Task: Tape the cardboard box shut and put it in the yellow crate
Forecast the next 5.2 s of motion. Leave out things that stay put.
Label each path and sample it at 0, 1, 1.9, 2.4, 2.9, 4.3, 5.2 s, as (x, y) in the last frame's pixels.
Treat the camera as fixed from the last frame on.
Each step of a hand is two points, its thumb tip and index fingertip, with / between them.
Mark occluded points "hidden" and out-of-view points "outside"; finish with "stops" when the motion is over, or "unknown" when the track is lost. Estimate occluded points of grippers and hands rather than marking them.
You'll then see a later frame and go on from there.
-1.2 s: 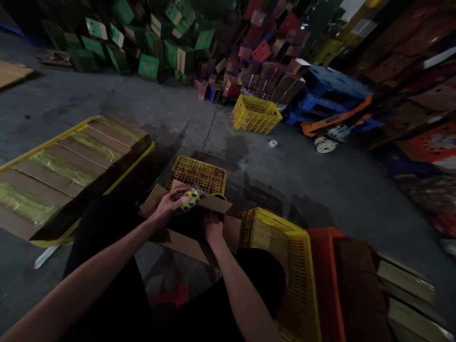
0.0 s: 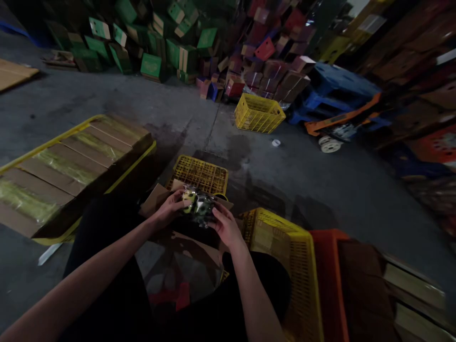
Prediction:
clear plastic pack of dark fruit with yellow-green center: (190, 200) (192, 210) (201, 219) (200, 216) (198, 214) (203, 207) (202, 207)
clear plastic pack of dark fruit with yellow-green center: (204, 211) (204, 224) hidden hidden hidden (211, 232) (211, 232)
left hand: (191, 201)/(192, 192) (193, 212)/(197, 199) (192, 211)/(198, 198) (181, 220)/(187, 206) (194, 220)/(199, 204) (193, 201)/(191, 204) (196, 210)/(197, 198)
right hand: (214, 209)/(213, 202) (209, 213)/(206, 210) (205, 210)/(205, 206) (210, 226)/(209, 222) (208, 209)/(203, 207) (218, 206)/(218, 206) (211, 208)/(213, 196)

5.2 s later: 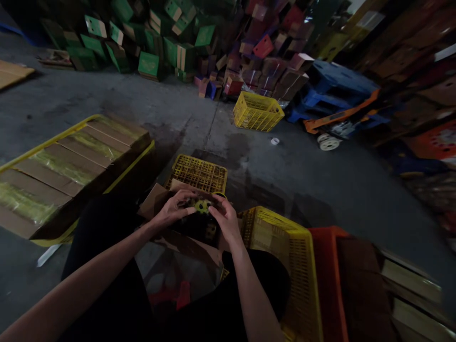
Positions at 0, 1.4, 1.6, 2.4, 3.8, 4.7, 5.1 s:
clear plastic pack of dark fruit with yellow-green center: (201, 206) hidden hidden hidden (195, 214) (200, 211) (201, 212)
right hand: (211, 207)/(212, 195) (202, 223)/(199, 223) (203, 221)/(199, 223) (207, 217)/(201, 212) (206, 215)/(200, 207) (211, 204)/(210, 205) (209, 204)/(209, 197)

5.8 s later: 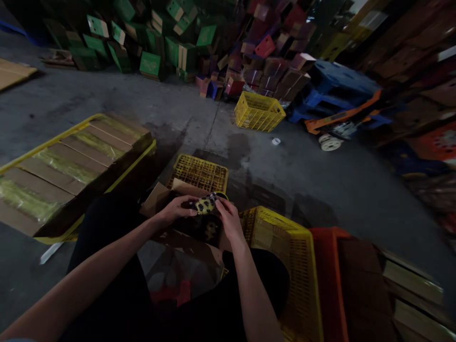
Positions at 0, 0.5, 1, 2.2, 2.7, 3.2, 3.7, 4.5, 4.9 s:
clear plastic pack of dark fruit with yellow-green center: (204, 205) (205, 204) (203, 202) (202, 206) (203, 207) (208, 208) (202, 220) (199, 230) (198, 229)
left hand: (197, 213)/(200, 200) (198, 209)/(203, 201) (196, 206)/(199, 195) (198, 214)/(199, 199) (196, 205)/(193, 203) (185, 196)/(188, 193) (173, 212)/(181, 207) (186, 202)/(190, 200) (189, 194)/(193, 195)
right hand: (216, 201)/(214, 197) (217, 203)/(216, 201) (216, 205)/(214, 202) (212, 205)/(214, 203) (214, 204)/(211, 201) (218, 205)/(215, 203) (213, 211)/(207, 208) (204, 234)/(198, 226) (211, 226)/(205, 226)

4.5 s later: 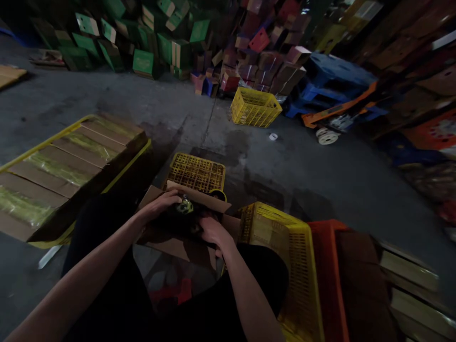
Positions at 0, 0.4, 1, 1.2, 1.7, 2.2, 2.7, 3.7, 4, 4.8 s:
clear plastic pack of dark fruit with yellow-green center: (185, 205) (186, 203) (194, 205) (196, 203) stops
right hand: (201, 231)/(195, 224) (208, 223)/(203, 224) (205, 203)/(204, 200) (207, 202)/(208, 201) (207, 202)/(208, 201) (205, 204)/(207, 201) (205, 204)/(208, 202) (209, 205)/(212, 204) (209, 209)/(209, 208) (211, 203)/(210, 200)

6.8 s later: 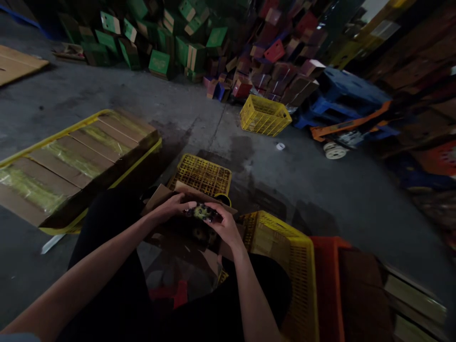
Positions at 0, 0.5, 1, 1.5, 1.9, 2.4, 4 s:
right hand: (206, 219)/(205, 204) (214, 213)/(214, 200) (205, 219)/(207, 206) (207, 217)/(208, 201) (212, 211)/(207, 204) (208, 221)/(210, 208) (208, 216)/(206, 212)

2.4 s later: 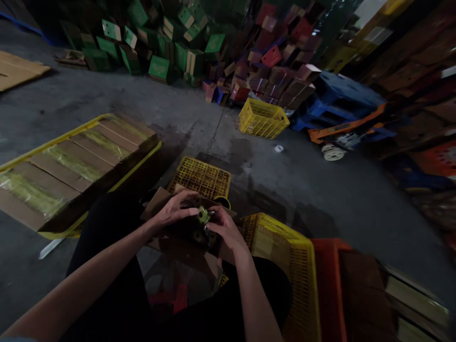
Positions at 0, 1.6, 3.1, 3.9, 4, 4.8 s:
clear plastic pack of dark fruit with yellow-green center: (204, 217) (198, 223) (206, 207) stops
right hand: (207, 224)/(209, 210) (207, 219)/(204, 214) (217, 208)/(217, 205) stops

